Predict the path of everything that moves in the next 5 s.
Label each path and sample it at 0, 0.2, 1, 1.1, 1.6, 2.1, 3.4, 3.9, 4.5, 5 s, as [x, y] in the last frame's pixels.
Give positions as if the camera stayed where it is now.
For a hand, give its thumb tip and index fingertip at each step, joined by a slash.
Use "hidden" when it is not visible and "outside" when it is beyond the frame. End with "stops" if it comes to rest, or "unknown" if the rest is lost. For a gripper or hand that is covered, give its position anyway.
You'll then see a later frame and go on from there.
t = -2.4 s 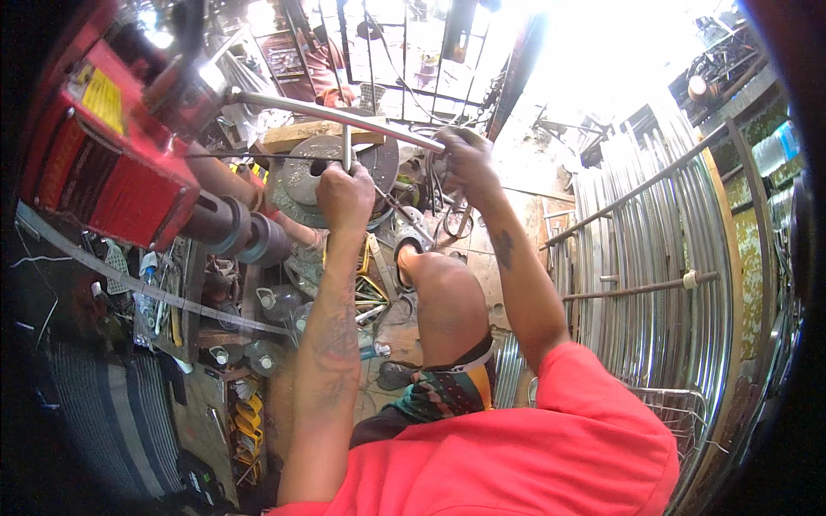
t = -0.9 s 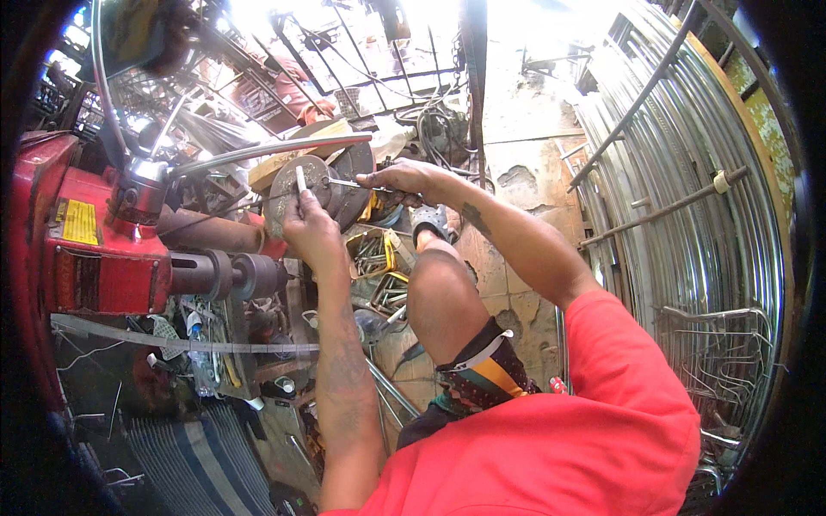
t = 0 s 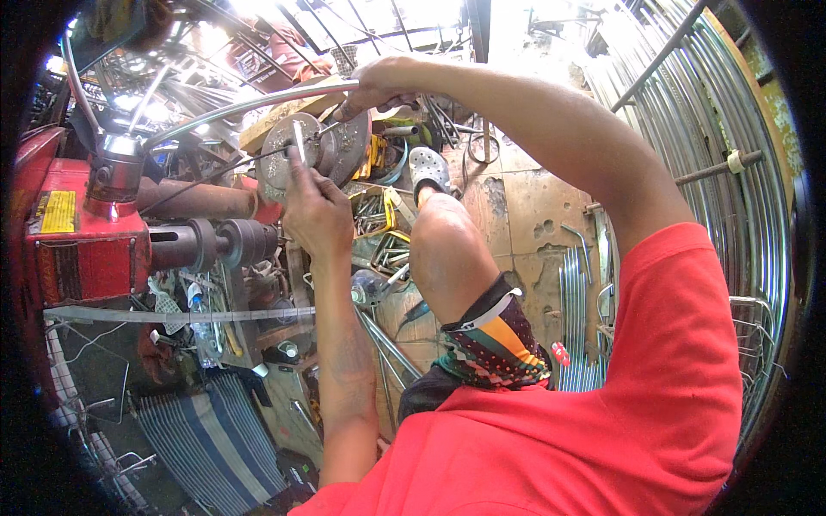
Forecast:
short shiny metal tube: [298, 143] [287, 141] [254, 134] [305, 137] [308, 157] [254, 171] [248, 198] [313, 238] [323, 325] [285, 283]
long steel wrench with corded chuck key: [330, 125] [331, 127] [328, 125] [328, 125] [327, 124] [334, 119] [322, 128] [338, 135] [378, 198] [388, 216]
left hand: [316, 170]/[294, 147] [307, 174]/[281, 143] [283, 170]/[248, 140] [314, 174]/[298, 144] [323, 187]/[302, 158] [297, 212]/[264, 190] [287, 234]/[251, 204] [326, 270]/[299, 248] [331, 283]/[334, 292] [299, 227]/[312, 234]
right hand: [345, 123]/[373, 116] [332, 123]/[362, 113] [336, 125]/[347, 110] [332, 124]/[352, 109] [342, 105]/[349, 102] [349, 108]/[364, 102] [341, 120]/[341, 107] [340, 129]/[381, 118] [400, 210]/[428, 171] [406, 234]/[444, 213]

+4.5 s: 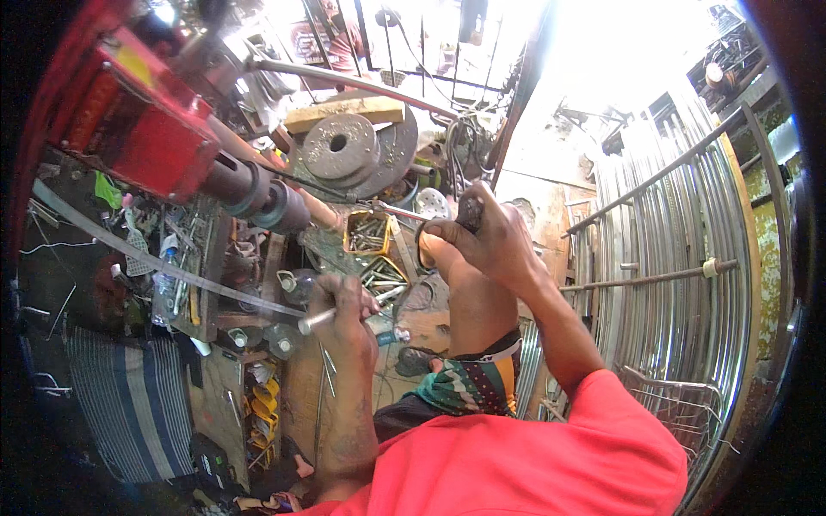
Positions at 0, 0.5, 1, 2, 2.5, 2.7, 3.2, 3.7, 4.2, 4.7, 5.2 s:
short shiny metal tube: [325, 316] [317, 261] [332, 213] [349, 358] [325, 337] [356, 350] [377, 318] [393, 292] [397, 284] [391, 292] [402, 287]
long steel wrench with corded chuck key: [416, 217] [426, 234] [411, 210] [322, 272] [325, 268] [307, 266] [286, 268] [285, 264] [281, 285] [277, 283] [273, 275]
left hand: [349, 278]/[346, 289] [351, 214]/[356, 225] [360, 188]/[363, 202] [357, 354]/[362, 356] [336, 351]/[338, 344] [364, 362]/[368, 357] [383, 290]/[389, 291] [390, 303]/[395, 307] [404, 286]/[411, 287] [400, 291]/[409, 291] [408, 290]/[415, 291]
right hand: [434, 233]/[465, 208] [436, 255]/[474, 246] [435, 232]/[469, 218] [306, 245]/[309, 279] [324, 282]/[313, 275] [299, 282]/[293, 281] [282, 287]/[271, 277] [275, 280]/[272, 278] [285, 307]/[275, 298] [282, 302]/[274, 295] [275, 294]/[272, 287]

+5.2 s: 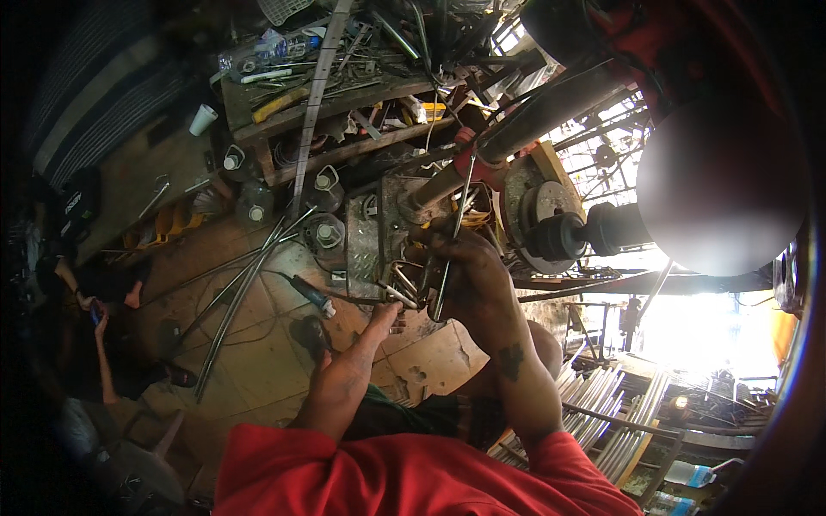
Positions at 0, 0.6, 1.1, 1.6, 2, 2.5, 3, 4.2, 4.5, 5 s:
short shiny metal tube: [400, 297] [401, 295] [401, 295] [423, 262] [436, 237] stops
long steel wrench with corded chuck key: [454, 232] [457, 239] [476, 238] [486, 240] [431, 256] [470, 240] [475, 232] [391, 252] [372, 256] [324, 262]
small box of metal pieces: [408, 283] [408, 283] [408, 283] [408, 283] [398, 285] [385, 296] [383, 153] hidden hidden hidden
left hand: [401, 303]/[402, 308] [409, 297]/[408, 300] [384, 281]/[379, 282] [402, 249]/[398, 249] [390, 294]/[378, 291] [374, 308]/[379, 309] [385, 167]/[389, 161] [379, 169]/[382, 172] [271, 281]/[272, 268] [320, 269]/[322, 255]
right hand: [438, 246]/[429, 231] [444, 245]/[433, 230] [466, 239]/[460, 221] [477, 234]/[469, 229] [415, 275]/[403, 268] [457, 260]/[444, 256] [456, 261]/[450, 255] [392, 329]/[385, 319] [355, 303]/[365, 279] [327, 307]/[342, 264]

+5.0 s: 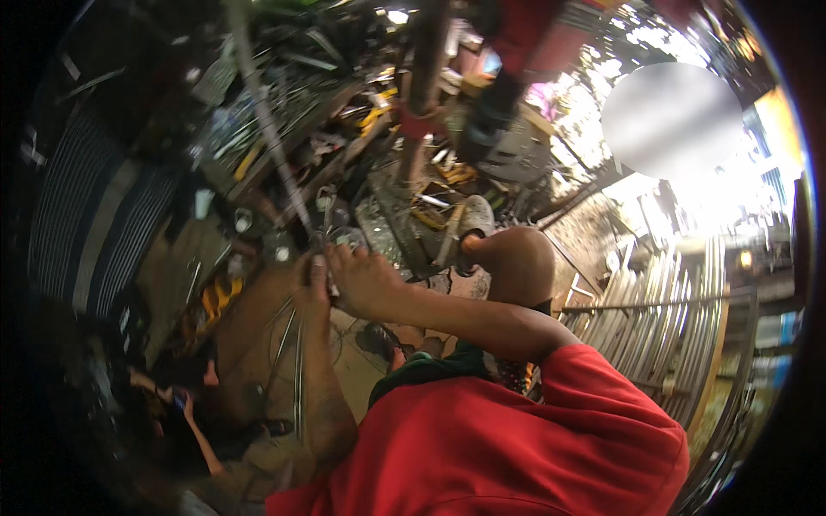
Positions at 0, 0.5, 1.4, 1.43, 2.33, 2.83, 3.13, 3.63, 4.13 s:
long steel wrench with corded chuck key: [324, 252] [412, 169] [433, 185] [435, 182] [386, 178] [368, 177] [366, 175] [397, 182] [406, 169]
left hand: [320, 257]/[322, 248] [423, 186]/[429, 189] [447, 184]/[439, 170] [448, 182]/[438, 162] [398, 147]/[392, 128] [366, 154]/[375, 150] [361, 143]/[368, 140] [385, 161]/[386, 153] [407, 132]/[414, 133]
right hand: [341, 286]/[340, 248] [498, 134]/[508, 119] [480, 179]/[490, 136] [483, 178]/[491, 135] [376, 186]/[381, 172] [365, 182]/[369, 171] [367, 184]/[365, 182] [413, 187]/[391, 206] [423, 178]/[417, 213]

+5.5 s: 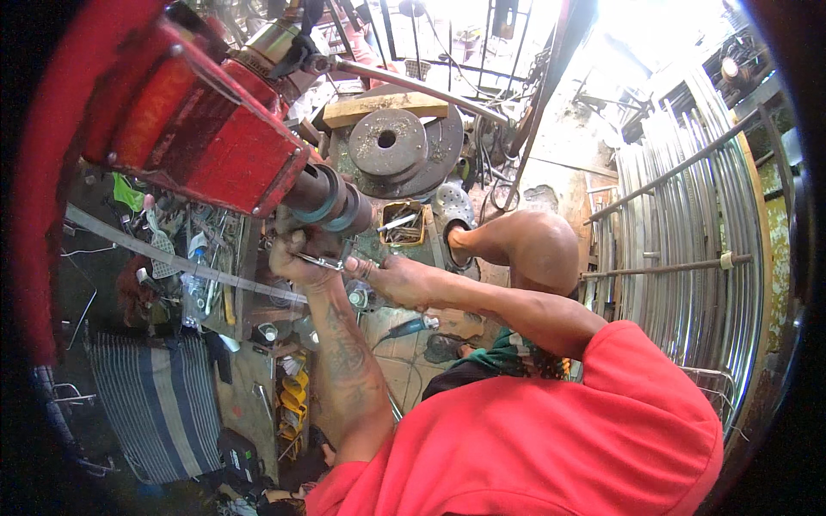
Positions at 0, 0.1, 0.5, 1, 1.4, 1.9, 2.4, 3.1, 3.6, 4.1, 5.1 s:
long steel wrench with corded chuck key: [338, 267] [344, 273] [326, 258] [338, 286] [346, 261] [337, 252] [345, 272] [335, 265] [332, 259] [327, 273] hidden
dark drill press chuck: [350, 212] [350, 212] [350, 212] [346, 215] [345, 217] [345, 208] [345, 204] [342, 201] [338, 201] [337, 205] [322, 206]
left hand: [292, 232]/[295, 193] [291, 216]/[303, 197] [327, 254]/[331, 243] [333, 265]/[329, 255] [352, 259]/[345, 252] [345, 253]/[342, 246] [324, 250]/[328, 237] [344, 258]/[343, 251] [338, 256]/[336, 250] [333, 261]/[330, 257] [323, 243]/[307, 229]
right hand: [347, 262]/[382, 291] [341, 278]/[378, 303] [352, 273]/[378, 275] [364, 219]/[357, 167] [368, 223]/[352, 176] [367, 227]/[346, 168] [377, 226]/[343, 191] [367, 215]/[353, 193] [365, 215]/[351, 200] [364, 225]/[351, 213] [356, 230]/[343, 212]

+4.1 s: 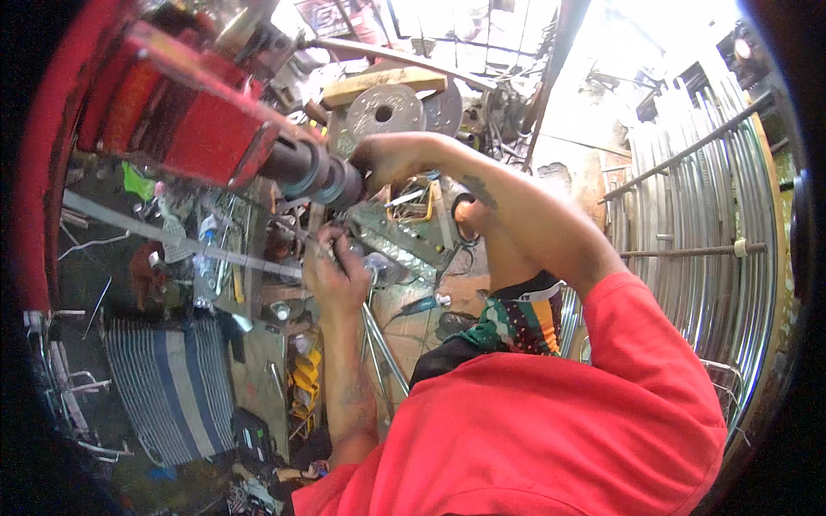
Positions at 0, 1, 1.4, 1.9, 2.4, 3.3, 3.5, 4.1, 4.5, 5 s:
long steel wrench with corded chuck key: [329, 252] hidden hidden hidden hidden [339, 250] stops
dark drill press chuck: [338, 183] [321, 184] [322, 192] [335, 182] [377, 148] [329, 194] [325, 191] [332, 193] [319, 200] [327, 202]
left hand: [335, 240]/[332, 236] [325, 221]/[311, 209] [337, 217]/[291, 180] [302, 199]/[313, 179] [364, 191]/[378, 177] [331, 230]/[340, 218] [340, 230]/[323, 217] [336, 229]/[329, 209] [317, 230]/[319, 216] [325, 227]/[325, 220]
right hand: [367, 203]/[355, 191] [359, 208]/[347, 190] [359, 207]/[346, 194] [369, 203]/[354, 188] [398, 177]/[398, 175] [362, 209]/[352, 197] [359, 207]/[348, 195] [367, 217]/[355, 201] [376, 215]/[370, 201] [397, 222]/[388, 211]

